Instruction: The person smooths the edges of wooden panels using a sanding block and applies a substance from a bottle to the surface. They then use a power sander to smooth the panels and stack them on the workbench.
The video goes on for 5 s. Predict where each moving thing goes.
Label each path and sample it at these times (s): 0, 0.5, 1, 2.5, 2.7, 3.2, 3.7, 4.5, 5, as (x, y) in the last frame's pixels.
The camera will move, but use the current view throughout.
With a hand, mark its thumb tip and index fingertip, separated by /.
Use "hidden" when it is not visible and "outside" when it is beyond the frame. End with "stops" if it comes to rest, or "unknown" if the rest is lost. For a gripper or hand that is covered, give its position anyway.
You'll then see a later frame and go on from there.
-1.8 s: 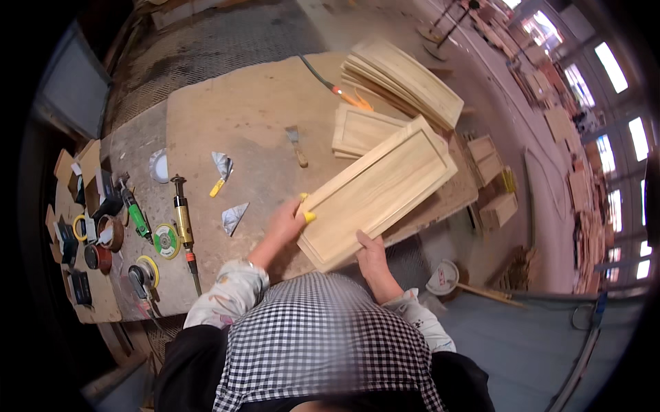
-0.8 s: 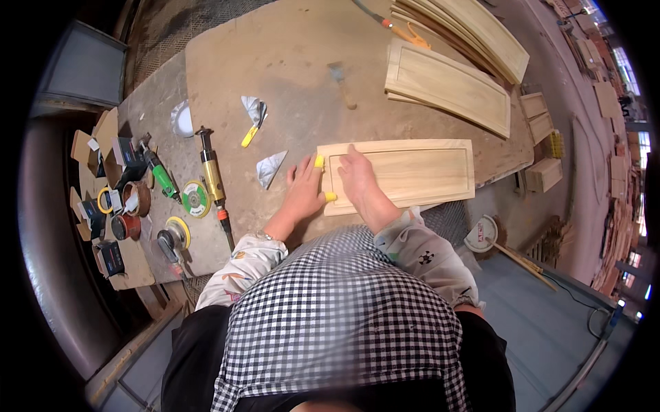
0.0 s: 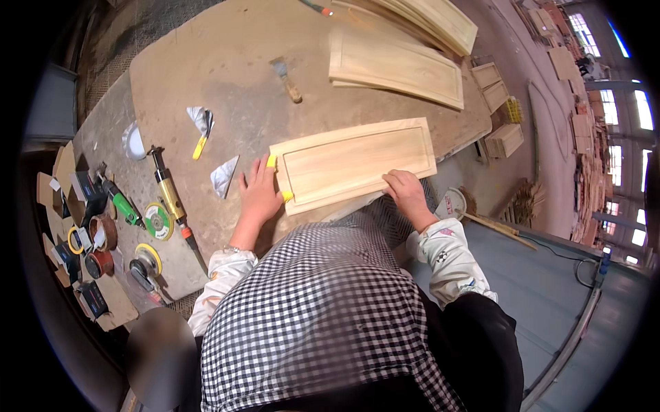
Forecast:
framed wooden panel: (355, 164) (344, 167) (344, 166) (350, 153) (350, 155) (355, 157) (355, 159) (355, 134) (349, 144)
left hand: (278, 192)/(272, 165) (272, 199)/(263, 168) (270, 199)/(262, 169) (279, 193)/(274, 174) (280, 193)/(274, 172) (284, 192)/(276, 167) (288, 219)/(286, 207) (239, 190)/(235, 176) (240, 215)/(240, 201)
right hand: (390, 188)/(388, 178) (416, 146)/(426, 145) (416, 148)/(424, 150) (283, 168)/(280, 159) (305, 195)/(294, 181) (413, 173)/(413, 163) (415, 188)/(414, 172) (427, 132)/(435, 133) (410, 123)/(414, 127)

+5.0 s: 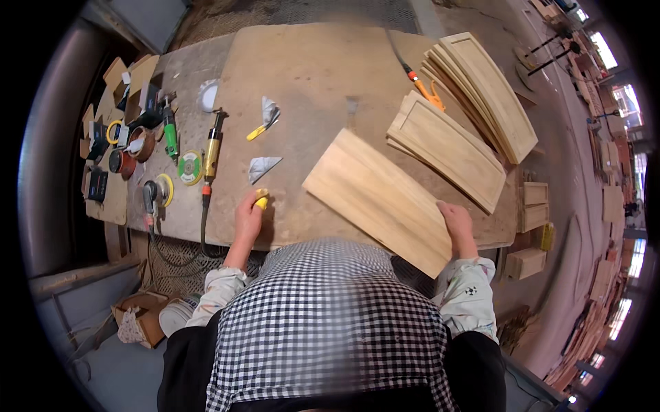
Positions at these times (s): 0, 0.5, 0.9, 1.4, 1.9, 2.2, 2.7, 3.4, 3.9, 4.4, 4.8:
framed wooden panel: (379, 199) (381, 202) (378, 208) (384, 214) (384, 214) (384, 214) hidden hidden hidden hidden hidden
wooden panel with dark knot: (450, 149) (450, 149) (450, 149) (450, 155) (426, 202) (406, 207) (380, 201) (384, 198) (387, 198) (383, 194) (383, 194)
left hand: (258, 204)/(264, 193) (262, 191)/(269, 185) (318, 184)/(315, 170) (379, 127)/(370, 115) (322, 143)/(329, 135) (300, 150)/(307, 140) (311, 166)/(314, 157) (314, 197)/(303, 179) (313, 197)/(302, 178) (316, 196)/(304, 178) (288, 181)/(285, 167)
right hand: (439, 204)/(441, 210) (440, 227)/(455, 219) (449, 224)/(467, 216) (481, 197)/(487, 197) (480, 226)/(480, 227) (475, 228)/(482, 227) (457, 233)/(462, 216) (348, 214)/(357, 181) (362, 213)/(364, 189) (362, 210)/(360, 184) (375, 207)/(374, 183)

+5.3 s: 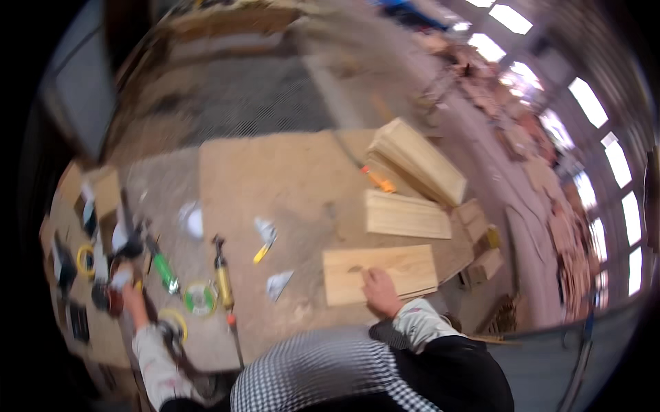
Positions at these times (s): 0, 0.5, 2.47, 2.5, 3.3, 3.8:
brown bowl of sawdust: (127, 280) (168, 284) (294, 254) stops
small white glue bottle: (122, 278) (163, 283) (274, 274) (274, 277) (325, 292) (324, 298)
left hand: (139, 281)/(137, 277) (174, 310)/(172, 304) (268, 277)/(265, 270) (269, 281)/(265, 274) (313, 301)/(312, 294) (313, 306)/(312, 299)
right hand: (369, 291)/(368, 276) (360, 297)/(362, 281) (295, 262)/(293, 262) (296, 261)/(293, 262) (357, 289)/(361, 277) (347, 296)/(356, 272)

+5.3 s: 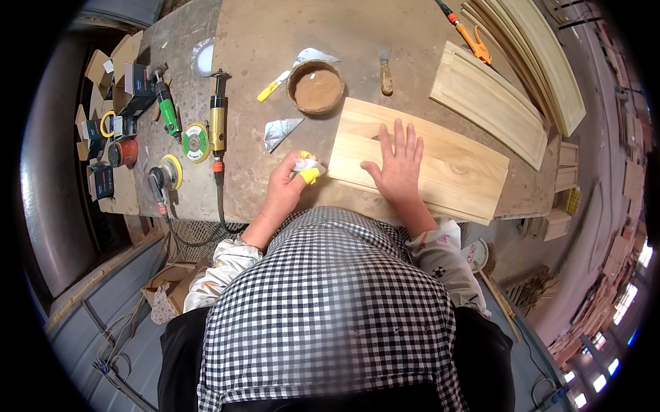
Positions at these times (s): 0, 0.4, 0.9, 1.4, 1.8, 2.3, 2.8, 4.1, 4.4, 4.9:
small white glue bottle: (308, 168) (311, 169) (325, 169) (369, 165) (373, 160) (373, 162) (372, 159) (367, 154) (364, 155) (360, 156)
left hand: (311, 172)/(313, 159) (314, 173)/(316, 160) (325, 168)/(326, 155) (368, 163)/(362, 159) (376, 160)/(366, 156) (376, 158)/(368, 155) (375, 155)/(363, 156) (367, 151)/(359, 152) (364, 152)/(356, 153) (360, 154)/(351, 155)
right hand: (362, 164)/(382, 129) (355, 170)/(373, 133) (376, 185)/(409, 153) (386, 191)/(411, 157) stops

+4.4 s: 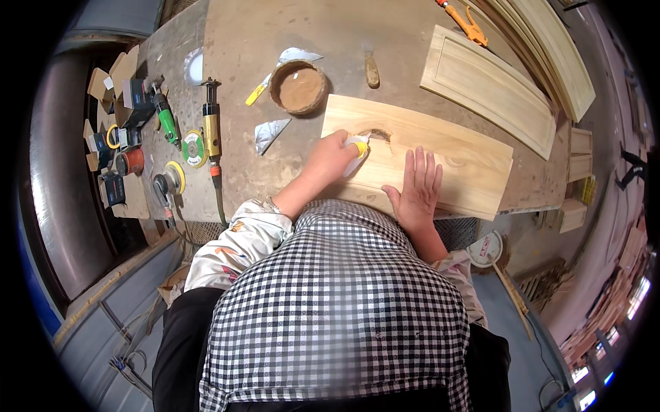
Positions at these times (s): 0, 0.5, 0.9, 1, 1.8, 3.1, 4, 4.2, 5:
small white glue bottle: (356, 150) (352, 152) (345, 152) (347, 150) (283, 170) (291, 167) (294, 168) (309, 168) (347, 150)
left hand: (355, 148)/(348, 149) (351, 150)/(343, 151) (348, 153)/(341, 151) (348, 154)/(342, 149) (284, 171)/(283, 152) (293, 168)/(292, 155) (296, 170)/(295, 157) (310, 169)/(313, 160) (351, 151)/(340, 151)
right hand: (385, 188)/(412, 153) (385, 187)/(413, 153) (388, 184)/(414, 152) (390, 178)/(412, 148) (298, 95)/(301, 91) (386, 134)/(383, 133) (355, 164)/(377, 128) (352, 180)/(367, 143) (418, 173)/(421, 176)

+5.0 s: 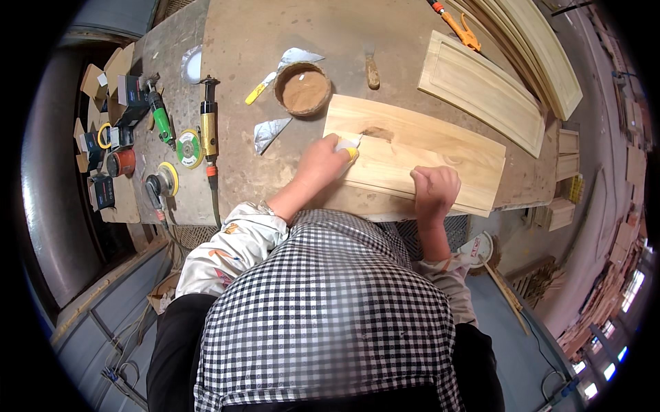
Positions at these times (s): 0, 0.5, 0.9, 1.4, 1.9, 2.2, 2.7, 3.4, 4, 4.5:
brown bowl of sawdust: (303, 90) (303, 90) (303, 90) (303, 90) (303, 90) (303, 90) (306, 89) (202, 102) (143, 149) (143, 150)
small white glue bottle: (346, 150) (322, 147) (271, 170) (274, 164) (280, 162) (281, 160) (294, 82) (180, 100) (133, 154) (138, 156)
left hand: (350, 151)/(339, 152) (327, 153)/(325, 142) (287, 170)/(284, 154) (289, 164)/(287, 148) (293, 163)/(291, 147) (293, 160)/(292, 145) (302, 92)/(300, 78) (222, 124)/(223, 118) (157, 164)/(148, 156) (172, 187)/(155, 181)
right hand: (416, 172)/(419, 175) (364, 110)/(364, 107) (299, 92)/(301, 91) (382, 132)/(382, 131) (369, 156)/(371, 134) (359, 170)/(375, 136) (409, 173)/(428, 148) (425, 145)/(426, 147) (390, 167)/(408, 146) (402, 153)/(420, 132)

